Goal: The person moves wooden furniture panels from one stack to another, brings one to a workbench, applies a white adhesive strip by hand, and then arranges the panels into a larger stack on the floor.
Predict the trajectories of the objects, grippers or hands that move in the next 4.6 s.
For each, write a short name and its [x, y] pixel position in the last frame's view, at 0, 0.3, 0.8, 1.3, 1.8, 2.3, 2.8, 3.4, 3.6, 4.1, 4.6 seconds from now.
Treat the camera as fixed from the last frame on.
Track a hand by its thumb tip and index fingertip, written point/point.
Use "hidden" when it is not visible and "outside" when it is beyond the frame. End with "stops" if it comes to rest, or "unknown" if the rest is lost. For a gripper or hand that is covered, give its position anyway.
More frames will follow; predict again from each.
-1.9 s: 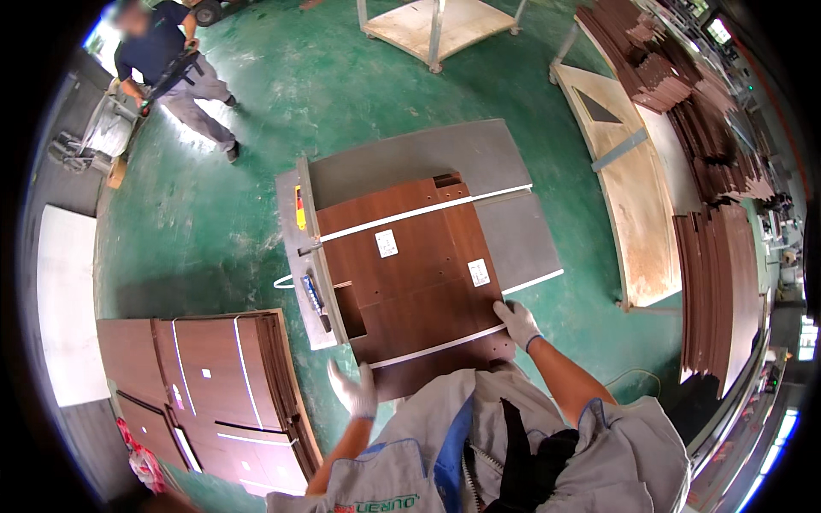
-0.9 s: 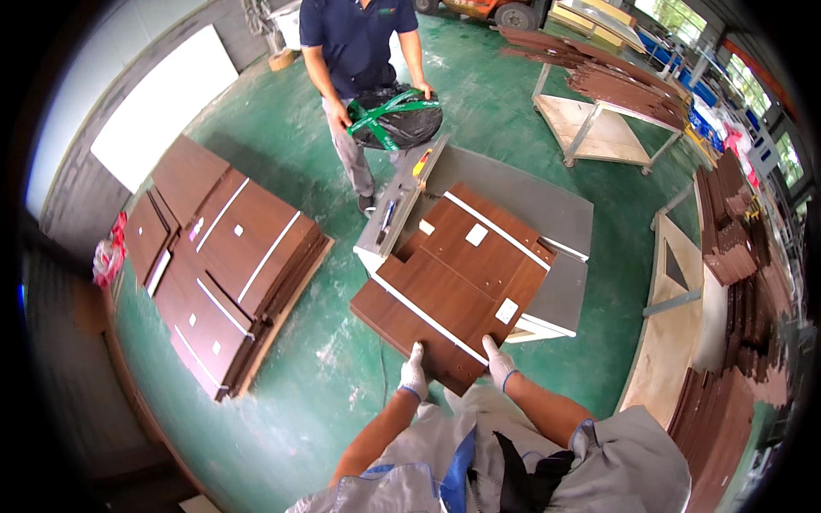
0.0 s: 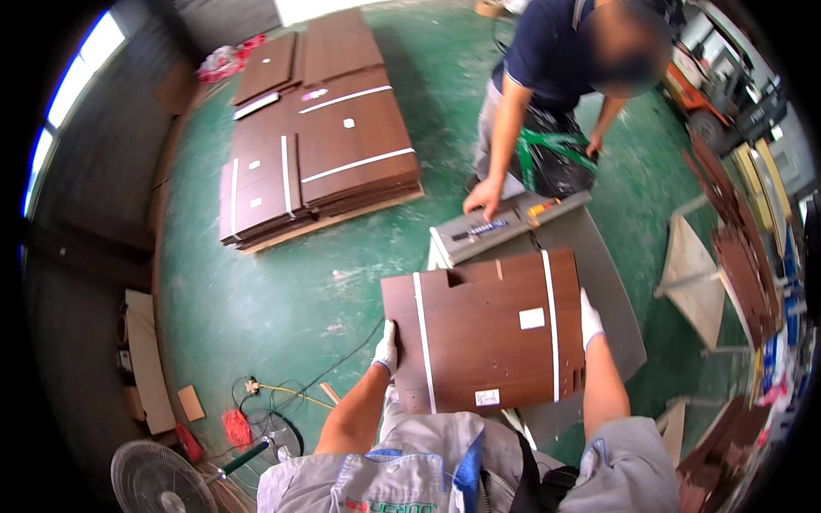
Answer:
small strapped bundle of notched brown panels: [485, 333] [410, 370] [255, 376] [233, 326] [204, 285] [213, 271] [211, 269] [245, 270] [212, 264] [234, 255] [156, 205]
left hand: [384, 322]/[397, 326] [338, 343]/[356, 343] [229, 357]/[249, 344] [189, 333]/[206, 325] unknown
right hand: [581, 287]/[564, 303] [538, 319]/[533, 327] [390, 278]/[397, 286] [329, 250]/[339, 266] [319, 228]/[328, 244] [330, 224]/[338, 236] [331, 225]/[339, 239] [331, 224]/[339, 236] [331, 223]/[338, 236] [322, 214]/[330, 228] [290, 187]/[296, 198]

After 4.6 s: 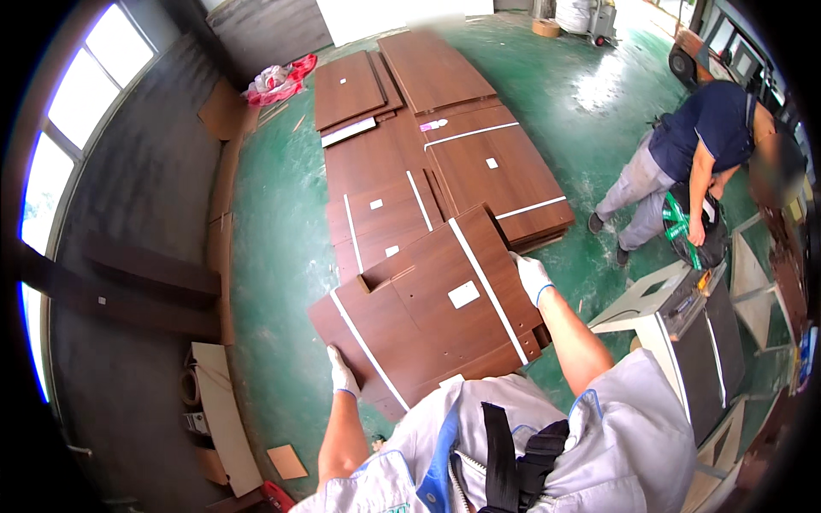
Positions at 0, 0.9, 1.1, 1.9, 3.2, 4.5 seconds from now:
small strapped bundle of notched brown panels: [430, 312] [377, 245] [354, 237] [357, 161] stops
left hand: [325, 348]/[344, 342] [331, 236]/[328, 242] [322, 225]/[321, 237] [326, 181]/[324, 196] [247, 291]/[249, 290] [272, 253]/[271, 257]
right hand: [508, 252]/[503, 260] [449, 254]/[457, 275] [421, 257]/[424, 274] [402, 159]/[415, 164] [326, 202]/[336, 204] [120, 234]/[120, 221]

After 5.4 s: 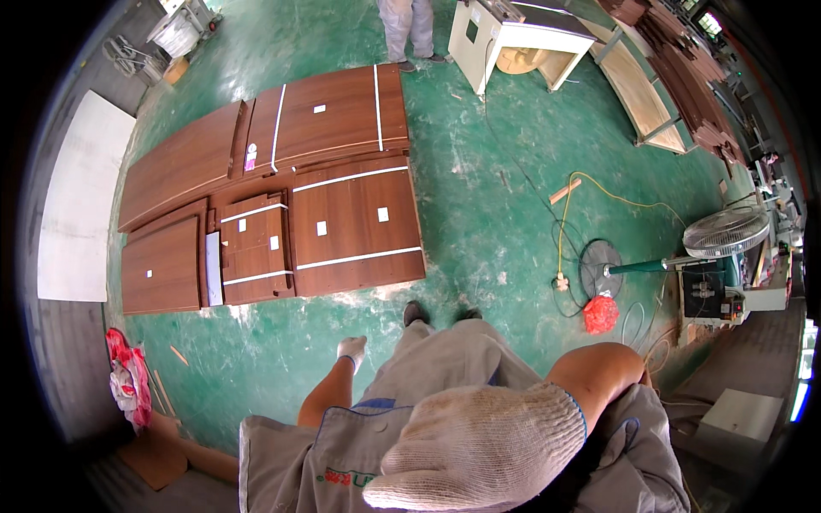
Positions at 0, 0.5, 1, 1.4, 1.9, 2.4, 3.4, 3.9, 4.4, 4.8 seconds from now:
left hand: [363, 338]/[364, 347] [399, 341]/[385, 337] [391, 285]/[380, 259] [384, 275]/[381, 251] [386, 273]/[382, 250] [384, 274]/[379, 251] [395, 273]/[386, 250] unknown
right hand: outside/[386, 498] [533, 383]/[521, 360] [477, 317]/[477, 310] [460, 340]/[465, 327] [446, 350]/[450, 339] [451, 347]/[455, 335] [461, 337]/[465, 323] stops

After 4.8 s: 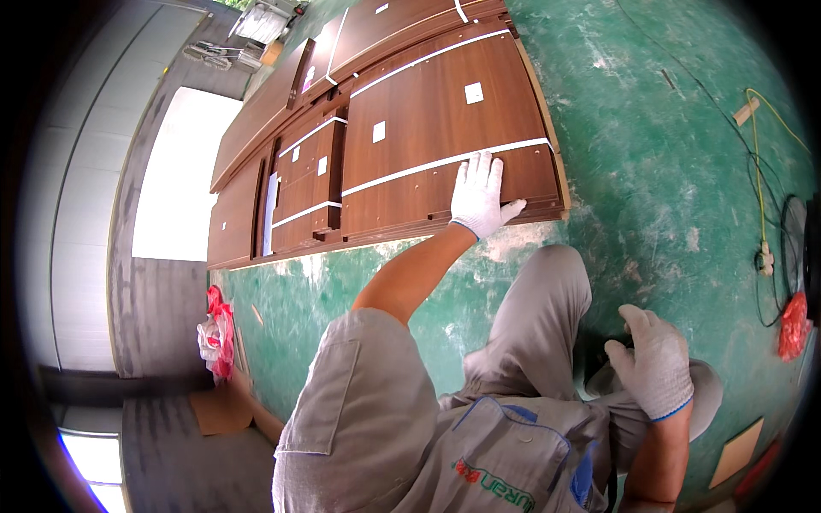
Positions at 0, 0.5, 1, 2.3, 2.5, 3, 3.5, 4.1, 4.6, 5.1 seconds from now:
right hand: [616, 348]/[628, 311] [616, 349]/[628, 312] [602, 339]/[612, 307] [361, 240]/[364, 204] [362, 240]/[369, 206] stops

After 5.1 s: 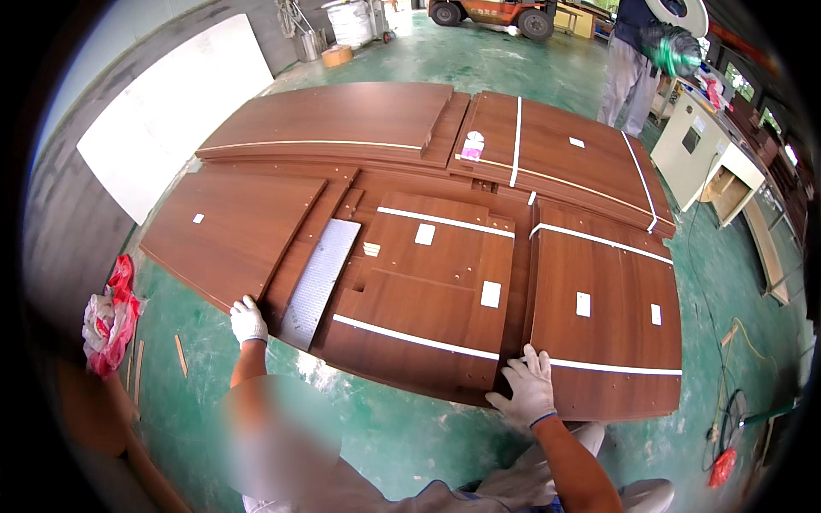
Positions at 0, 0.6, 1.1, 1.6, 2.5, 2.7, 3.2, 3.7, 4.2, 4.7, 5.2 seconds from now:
loose brown wooden panel with one white label: [227, 230] [232, 227] [232, 227] [232, 227] [229, 228] [228, 229] [224, 233] [253, 253] stops
left hand: [250, 310]/[245, 299] [251, 307]/[247, 298] [251, 308]/[247, 299] [251, 307]/[247, 299] [253, 305]/[249, 298] [253, 303]/[249, 299] [251, 304]/[247, 299] [340, 293]/[325, 280] [493, 408]/[503, 353] [501, 408]/[508, 346] [505, 405]/[513, 347]
right hand: [492, 396]/[508, 370] [493, 396]/[509, 370] [493, 396]/[509, 371] [493, 395]/[509, 370] [494, 393]/[511, 367] [494, 392]/[513, 363] [520, 403]/[546, 362] [653, 454]/[673, 445] [640, 480]/[661, 469] [653, 402]/[667, 399] [615, 411]/[639, 389]

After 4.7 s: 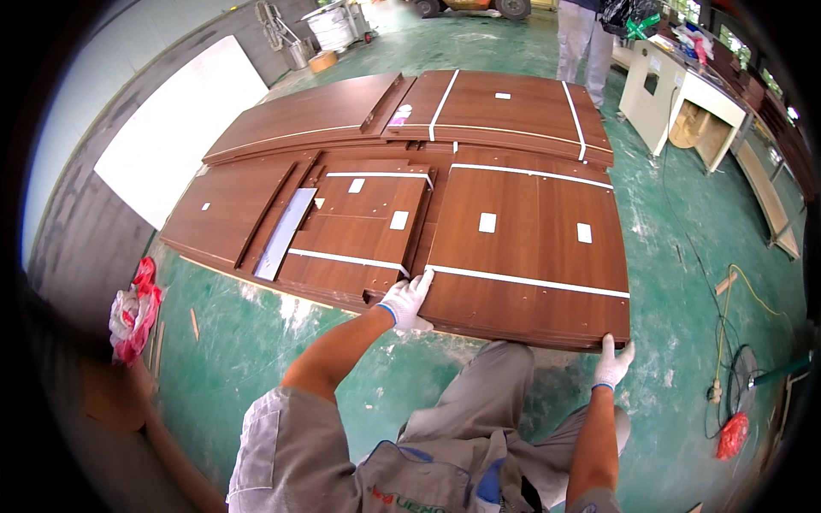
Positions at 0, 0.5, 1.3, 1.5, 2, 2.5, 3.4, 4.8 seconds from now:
loose brown wooden panel with one white label: [226, 208] [226, 208] [220, 206] [226, 205] [227, 224] [233, 226] [229, 238] [220, 205]
left hand: [427, 329]/[426, 269] [430, 326]/[428, 269] [239, 255]/[237, 255] [250, 264]/[242, 253] [254, 302]/[243, 292] [249, 290]/[258, 293] [295, 314]/[262, 306] [263, 262]/[235, 254]
right hand: [608, 335]/[631, 335] [555, 340]/[578, 315] [452, 338]/[496, 292] [456, 339]/[503, 295] [450, 334]/[497, 292] [449, 326]/[491, 286] [453, 325]/[493, 284] [465, 339]/[501, 292]

